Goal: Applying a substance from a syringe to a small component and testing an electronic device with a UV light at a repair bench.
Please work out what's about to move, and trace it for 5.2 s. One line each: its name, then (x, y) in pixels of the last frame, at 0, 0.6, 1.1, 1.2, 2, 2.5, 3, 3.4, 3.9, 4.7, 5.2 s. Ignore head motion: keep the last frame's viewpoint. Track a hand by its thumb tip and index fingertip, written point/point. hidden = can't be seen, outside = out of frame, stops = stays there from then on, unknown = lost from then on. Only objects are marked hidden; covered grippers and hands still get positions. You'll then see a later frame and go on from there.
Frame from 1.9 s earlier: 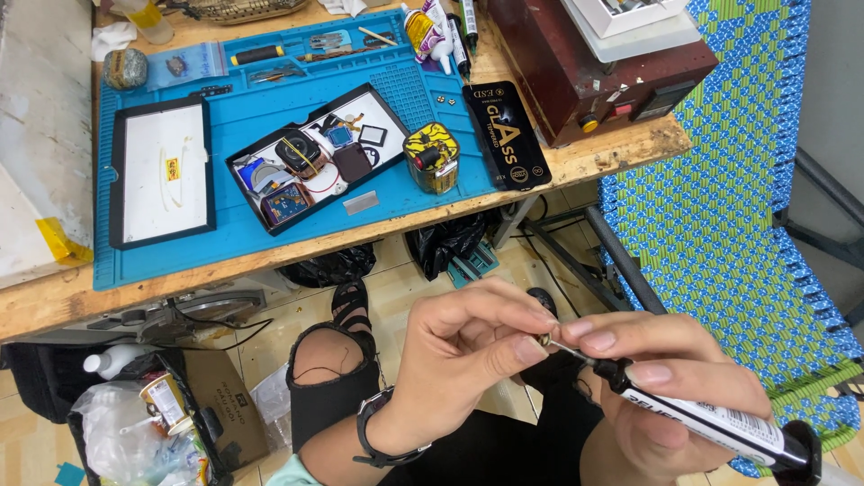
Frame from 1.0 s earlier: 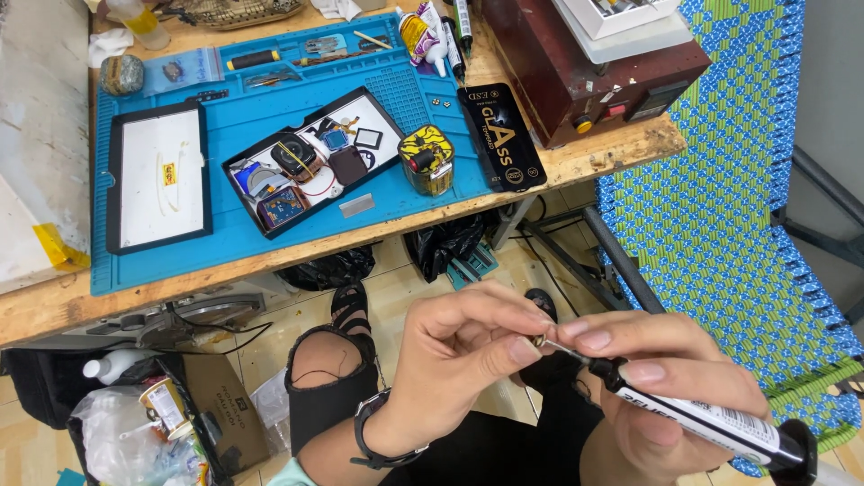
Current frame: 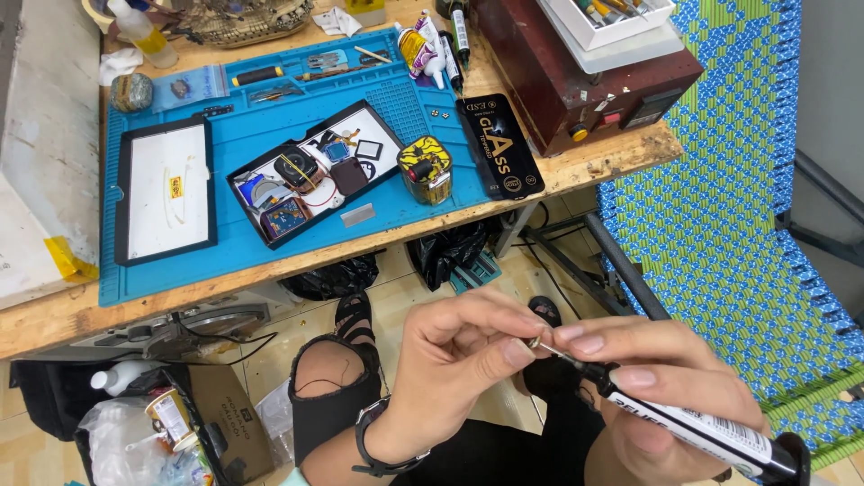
black syringe with white label: (691, 429) (684, 425) (681, 423) (680, 423) (674, 423) (670, 424) (666, 420) (669, 415) (660, 436) (638, 444) (640, 440)
tiny gold metal component: (533, 343) (531, 341) (529, 337) (528, 337) (523, 339) (523, 339) (520, 337) (520, 337) (511, 355) (514, 372) (514, 368)
left hand: (530, 346)/(533, 333) (527, 344)/(531, 332) (525, 342)/(534, 323) (529, 345)/(534, 325) (522, 346)/(525, 328) (520, 344)/(527, 326) (517, 344)/(522, 322) (520, 343)/(522, 322) (509, 367)/(501, 342) (509, 376)/(501, 358) (509, 371)/(501, 353)
right hand: (647, 429)/(626, 379) (636, 422)/(615, 380) (634, 420)/(615, 376) (637, 423)/(613, 378) (630, 429)/(610, 378) (631, 436)/(607, 373) (621, 424)/(604, 375) (625, 419)/(606, 371) (649, 451)/(627, 397) (640, 449)/(624, 429) (627, 441)/(622, 417)

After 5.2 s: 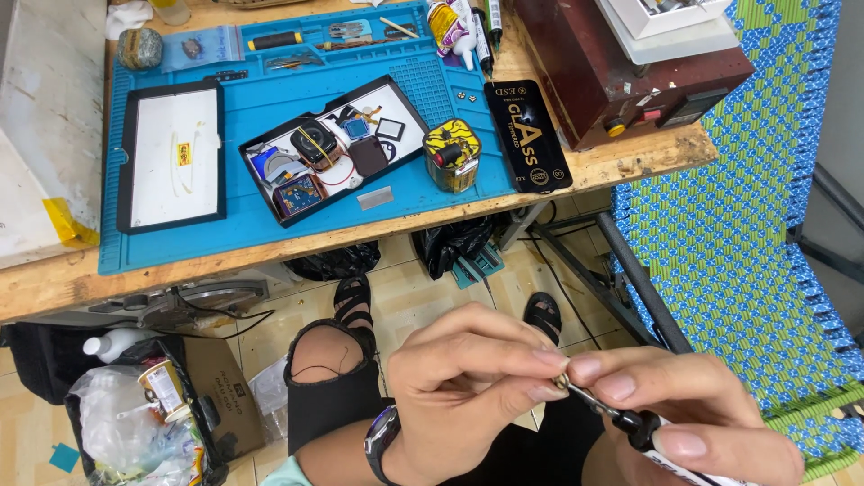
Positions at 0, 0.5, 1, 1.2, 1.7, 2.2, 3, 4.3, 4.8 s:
black syringe with white label: (695, 468) (770, 450) (775, 446) (768, 450) (760, 450) (757, 449) (758, 448) (764, 443) (767, 440)
tiny gold metal component: (562, 381) (555, 369) (564, 368) (568, 375) (573, 379) (574, 382) stops
left hand: (555, 383)/(548, 363) (545, 374)/(558, 353) (556, 375)/(563, 351) (561, 380)/(562, 358) (571, 388)/(564, 365) (573, 390)/(561, 367) stops
right hand: (679, 466)/(677, 442) (766, 477)/(822, 411) (759, 467)/(705, 407) (750, 469)/(698, 399) (745, 468)/(690, 398) (747, 470)/(688, 394) (752, 471)/(691, 394) (759, 463)/(699, 397) (797, 476)/(698, 393)

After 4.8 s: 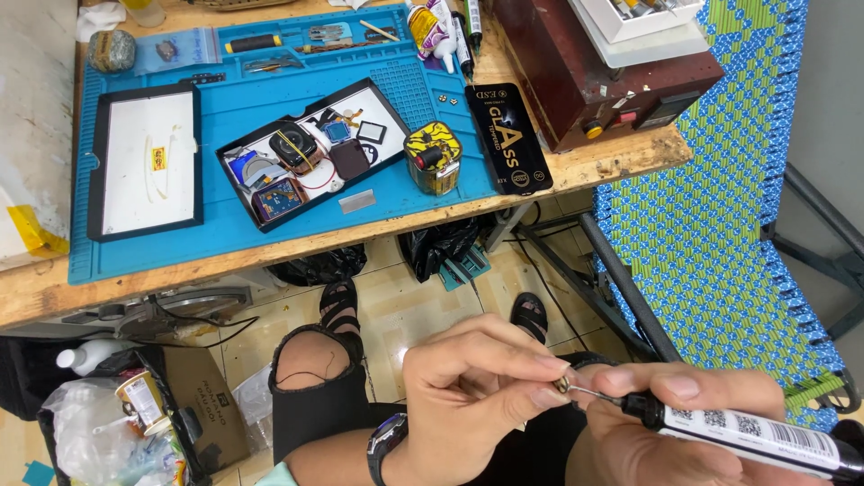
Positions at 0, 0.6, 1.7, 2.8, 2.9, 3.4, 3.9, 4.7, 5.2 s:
black syringe with white label: (741, 433) (741, 426) (735, 431) (738, 434) (739, 433) (736, 429) (733, 430) (730, 424) (724, 420)
tiny gold metal component: (562, 385) (564, 383) (558, 378) (559, 380) (560, 380) (558, 379) (556, 378) (554, 374) (548, 368)
left hand: (561, 392)/(550, 369) (561, 392)/(554, 369) (555, 393)/(547, 366) (557, 393)/(546, 366) (557, 395)/(546, 368) (553, 392)/(546, 366) (553, 392)/(545, 366) (553, 391)/(539, 365) (547, 381)/(533, 361)
right hand: (768, 468)/(676, 389) (813, 480)/(685, 388) outside/(676, 385) (811, 475)/(672, 390) (820, 469)/(671, 394) outside/(671, 383) outside/(676, 387) (795, 485)/(679, 379) (732, 449)/(764, 407)

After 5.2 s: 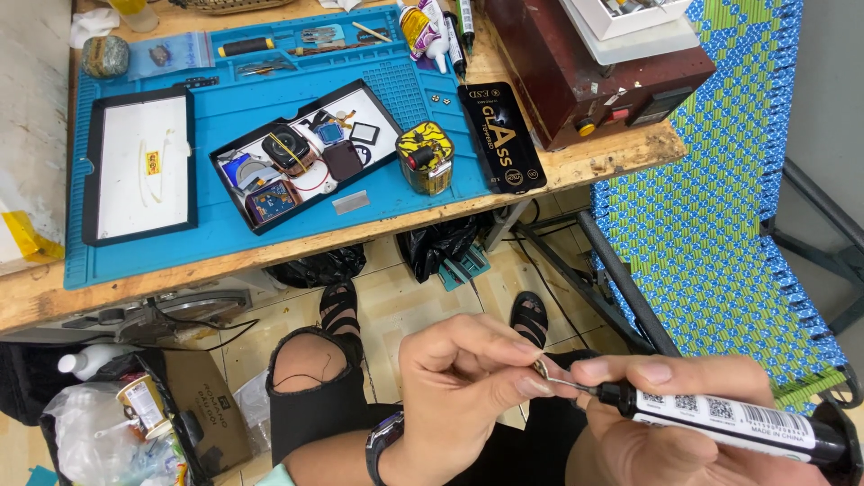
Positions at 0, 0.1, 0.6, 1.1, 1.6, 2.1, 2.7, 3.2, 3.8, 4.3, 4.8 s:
black syringe with white label: (717, 417) (720, 417) (720, 413) (720, 415) (716, 415) (717, 413) (797, 391) (496, 135) (533, 132) stops
tiny gold metal component: (540, 367) (542, 369) (542, 367) (543, 367) (540, 368) (542, 367) (518, 336) (392, 263) (395, 265) (538, 291) (527, 294)
yellow-green patterned UV lamp: (425, 158) (425, 158) (425, 158) (425, 158) (425, 158) (425, 158) (425, 158) (425, 158) (436, 158) (634, 284) (618, 282)
left hand: (539, 381)/(525, 360) (539, 385)/(526, 360) (540, 385)/(527, 360) (540, 385)/(528, 360) (536, 384)/(526, 360) (534, 380)/(531, 357) (511, 343)/(517, 331) (383, 273)/(403, 261) (385, 276)/(408, 259) (531, 303)/(537, 294) (518, 304)/(521, 292)
right hand: (723, 447)/(755, 404) (729, 445)/(739, 394) (691, 425)/(718, 389) (708, 441)/(796, 434) (702, 433)/(757, 405) (706, 430)/(799, 424) (808, 433)/(818, 390) (482, 157)/(492, 102) (437, 154)/(433, 96) (740, 334)/(716, 279) (725, 322)/(673, 279)

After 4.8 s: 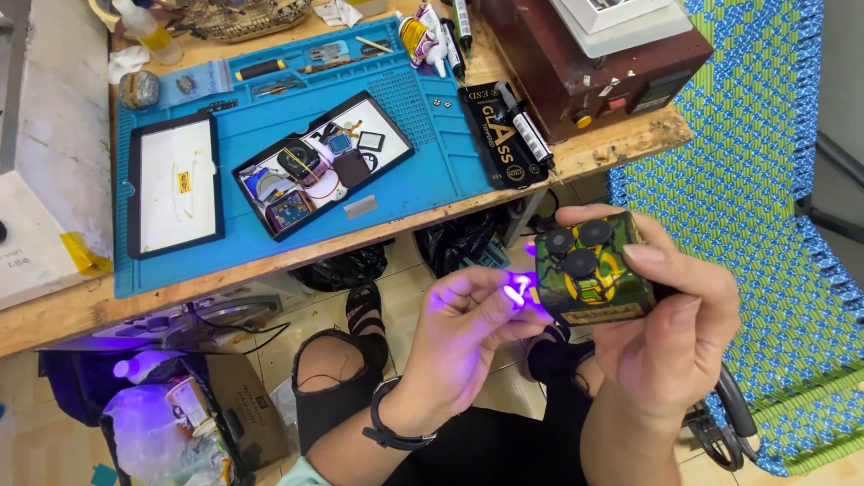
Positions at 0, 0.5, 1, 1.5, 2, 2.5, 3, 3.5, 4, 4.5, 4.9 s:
right hand: (679, 301)/(636, 264) (670, 302)/(633, 263) (670, 304)/(631, 266) (673, 305)/(633, 266) (673, 305)/(636, 265) (672, 301)/(633, 267) (668, 308)/(627, 267) (659, 312)/(623, 271) (667, 308)/(633, 266) (675, 305)/(640, 266) (667, 316)/(631, 275)

